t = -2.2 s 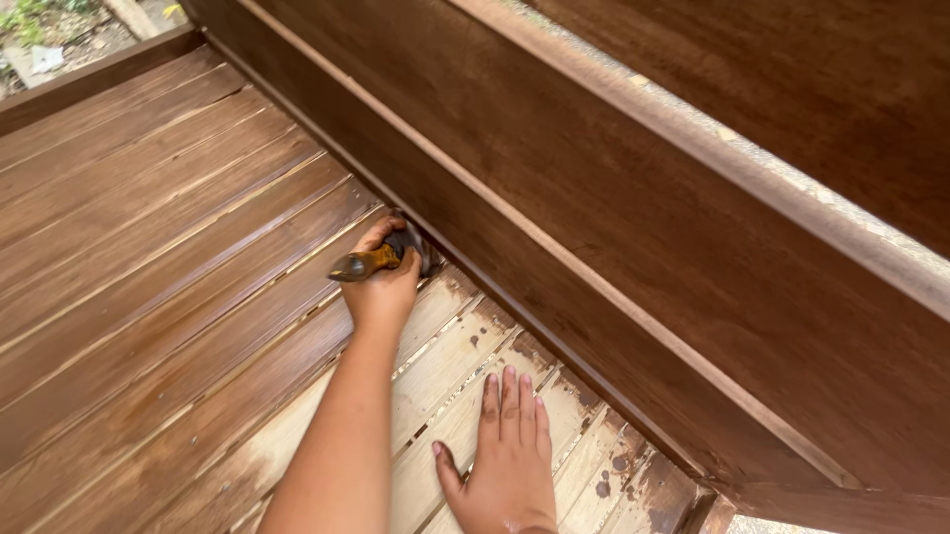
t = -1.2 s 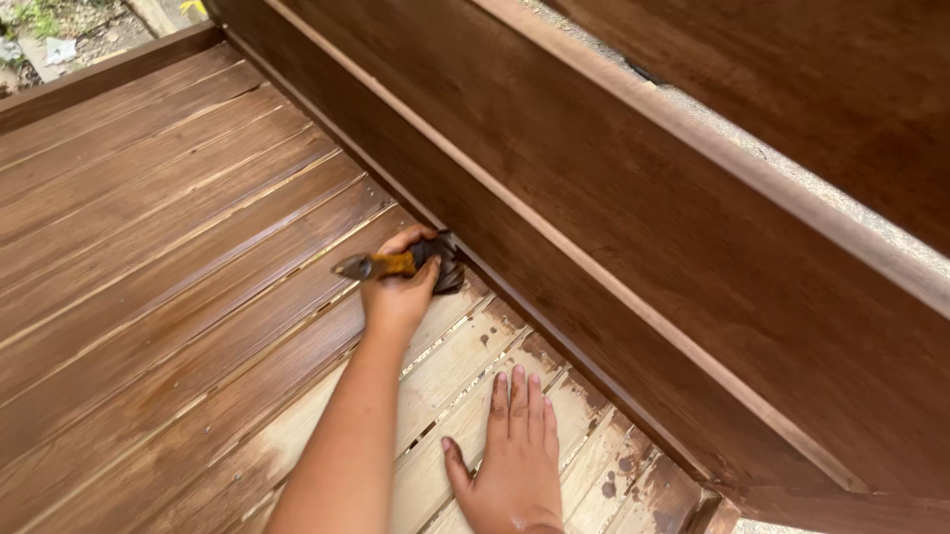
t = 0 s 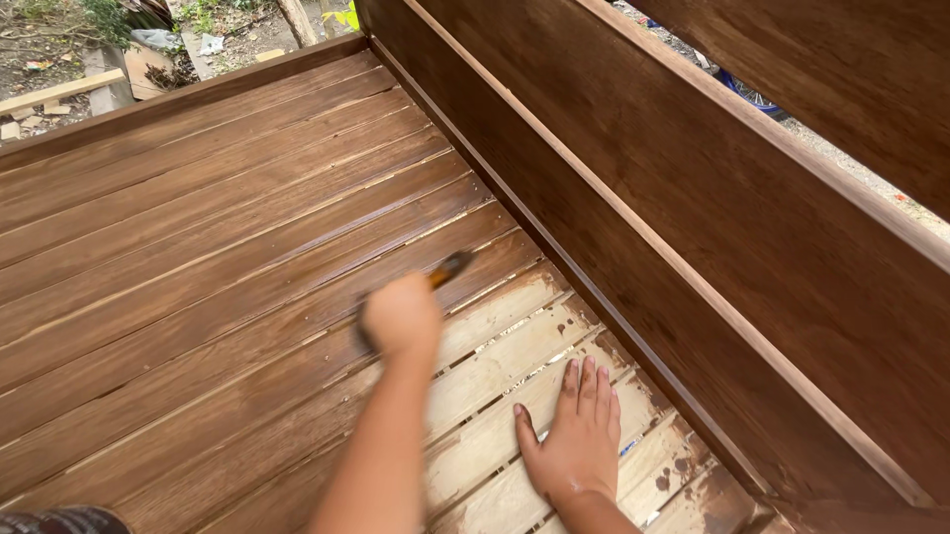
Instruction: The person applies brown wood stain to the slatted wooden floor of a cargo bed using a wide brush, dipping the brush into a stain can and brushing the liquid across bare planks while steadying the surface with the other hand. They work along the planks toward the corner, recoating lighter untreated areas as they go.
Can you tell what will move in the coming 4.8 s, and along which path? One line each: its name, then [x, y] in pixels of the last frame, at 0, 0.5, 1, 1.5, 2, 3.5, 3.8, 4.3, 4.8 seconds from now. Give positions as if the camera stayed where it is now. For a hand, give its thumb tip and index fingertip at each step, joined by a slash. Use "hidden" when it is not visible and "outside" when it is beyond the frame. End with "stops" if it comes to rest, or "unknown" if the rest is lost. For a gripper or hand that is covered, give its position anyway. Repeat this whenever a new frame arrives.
wide cloth-wrapped brush with orange handle: [420, 288] [358, 332] [280, 355] [288, 350] [314, 332] [251, 375] [328, 363] [505, 281] [272, 425]
left hand: [417, 287]/[419, 294] [382, 341]/[372, 315] [311, 349]/[301, 329] [314, 349]/[307, 322] [336, 329]/[334, 300] [300, 366]/[284, 344] [365, 358]/[351, 336] [527, 282]/[519, 259] [307, 397]/[291, 375]

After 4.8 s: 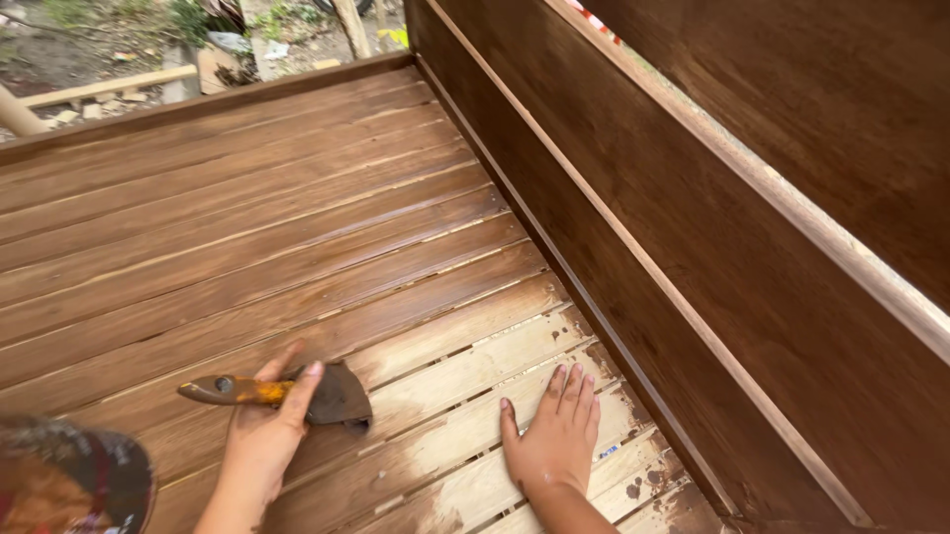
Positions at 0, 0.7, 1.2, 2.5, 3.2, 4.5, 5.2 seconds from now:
wide cloth-wrapped brush with orange handle: [285, 393] [89, 427] [40, 441] outside [172, 372] [466, 337] [375, 378]
left hand: [319, 373]/[308, 351] [76, 483]/[96, 440] [68, 438]/[86, 416] outside [63, 387]/[118, 383] [462, 348]/[472, 341] [359, 408]/[387, 374]
right hand: [506, 401]/[568, 367] [320, 433]/[379, 351] outside/[229, 418] [196, 512]/[267, 419] [362, 464]/[402, 400] [511, 438]/[548, 390] [492, 429]/[557, 394]

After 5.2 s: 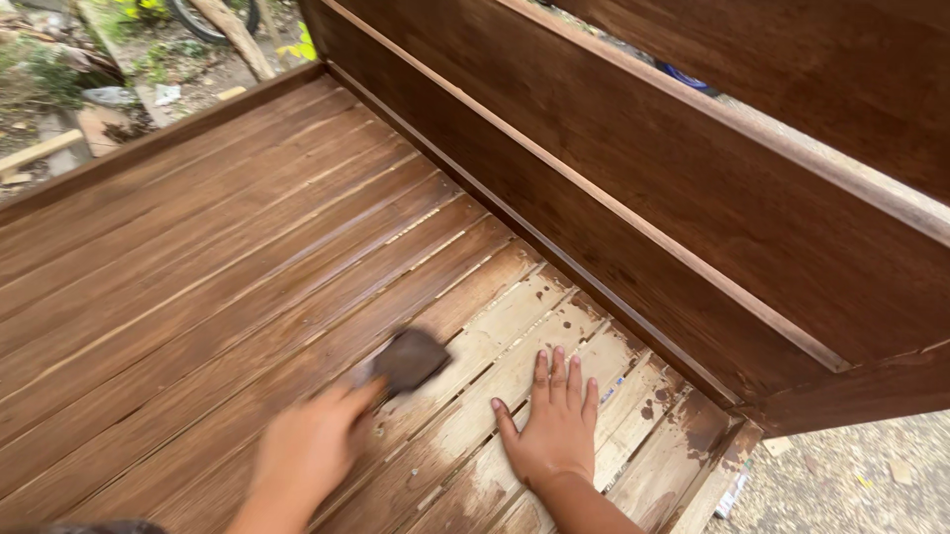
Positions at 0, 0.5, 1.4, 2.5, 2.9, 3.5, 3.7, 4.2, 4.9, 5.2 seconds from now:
wide cloth-wrapped brush with orange handle: [371, 387] [429, 340] [476, 299] [447, 320] [484, 293] [327, 411] [378, 373] [497, 282] [487, 293] [475, 288]
left hand: [363, 420]/[382, 380] [408, 354]/[438, 338] [470, 309]/[472, 314] [435, 334]/[448, 327] [476, 301]/[481, 303] [313, 432]/[339, 408] [358, 397]/[381, 377] [487, 296]/[494, 299] [486, 306]/[486, 309] [476, 302]/[476, 305]

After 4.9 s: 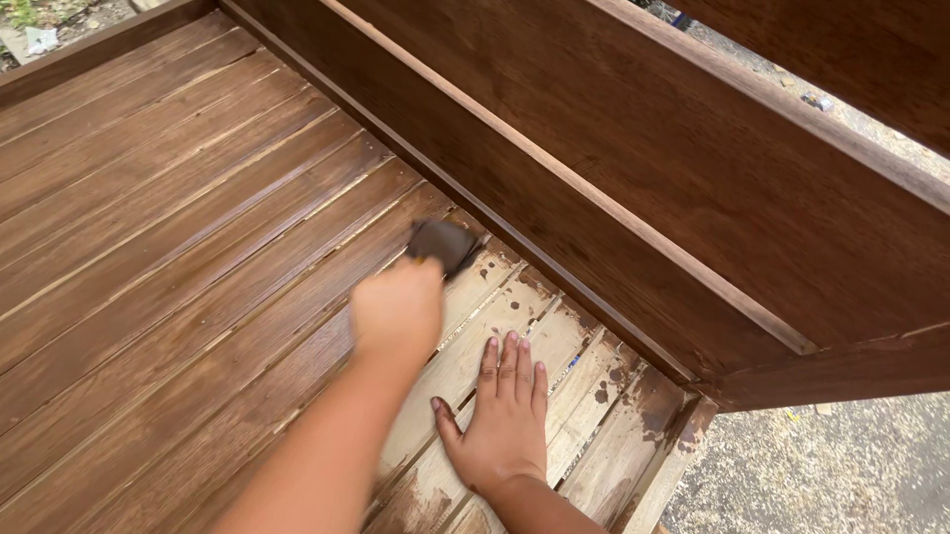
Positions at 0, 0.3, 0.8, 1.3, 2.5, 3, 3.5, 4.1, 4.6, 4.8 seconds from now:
wide cloth-wrapped brush with orange handle: [425, 268] [410, 263] [428, 244] [424, 249] [430, 258] [433, 259] [447, 254] [404, 275] [213, 424] [209, 433]
left hand: [424, 284]/[424, 287] [412, 280]/[413, 282] [428, 269]/[427, 268] [427, 268]/[425, 272] [419, 268]/[410, 259] [443, 267]/[436, 256] [446, 273]/[439, 265] [404, 287]/[397, 279] [141, 467]/[158, 424] [214, 408]/[230, 401]

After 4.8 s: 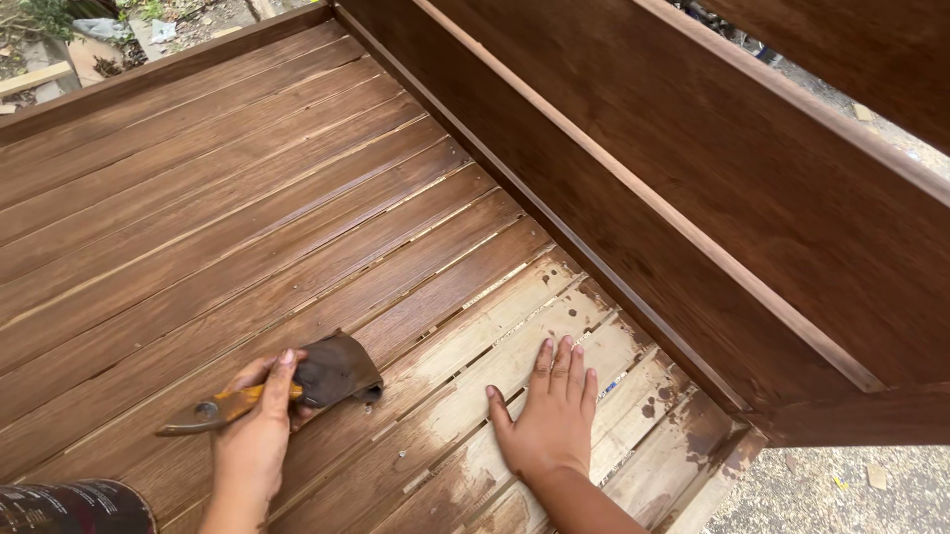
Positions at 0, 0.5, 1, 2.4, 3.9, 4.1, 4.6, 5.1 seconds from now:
wide cloth-wrapped brush with orange handle: [282, 390] [321, 372] [506, 248] [75, 458] outside [105, 483] [396, 421] [535, 306]
left hand: [290, 369]/[301, 366] [324, 356]/[329, 349] [505, 228]/[499, 227] [64, 501]/[82, 470] outside outside/[97, 506] [409, 463]/[414, 435] [550, 325]/[554, 287]
right hand: [491, 387]/[553, 334] [492, 395]/[554, 342] [493, 395]/[554, 338] outside/[181, 423] [334, 459]/[362, 378] [437, 424]/[464, 358] [531, 391]/[578, 342] [525, 413]/[576, 360]

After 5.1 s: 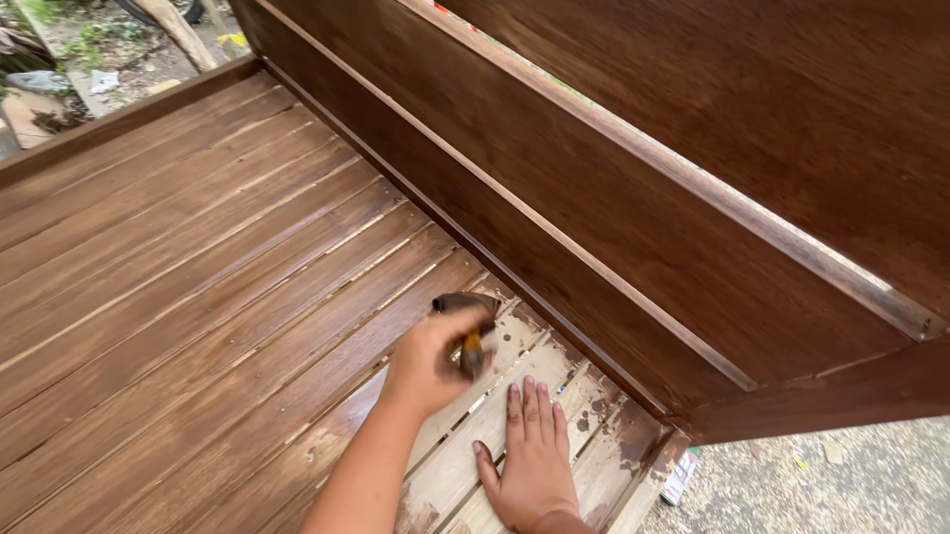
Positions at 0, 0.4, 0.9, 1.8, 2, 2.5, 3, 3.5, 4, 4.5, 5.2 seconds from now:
wide cloth-wrapped brush with orange handle: [471, 335] [445, 354] [248, 521] [467, 336] [391, 407] [275, 509] [263, 508] [401, 372] [433, 345] [482, 327] [486, 304]
left hand: [487, 353]/[487, 315] [460, 366]/[453, 339] [262, 521]/[264, 501] [481, 342]/[479, 330] [405, 413]/[408, 397] [292, 504]/[293, 467] [229, 522]/[231, 511] [404, 370]/[401, 371] [448, 344]/[440, 337] [503, 330]/[494, 312] [510, 305]/[502, 300]
right hand: [476, 440]/[520, 382] [478, 433]/[517, 374] [469, 406]/[518, 359] [461, 424]/[512, 369] [463, 419]/[512, 365] [466, 416]/[513, 362] [468, 417]/[515, 363] [460, 420]/[507, 364] [457, 422]/[511, 365] [457, 443]/[508, 380] [454, 438]/[508, 377]

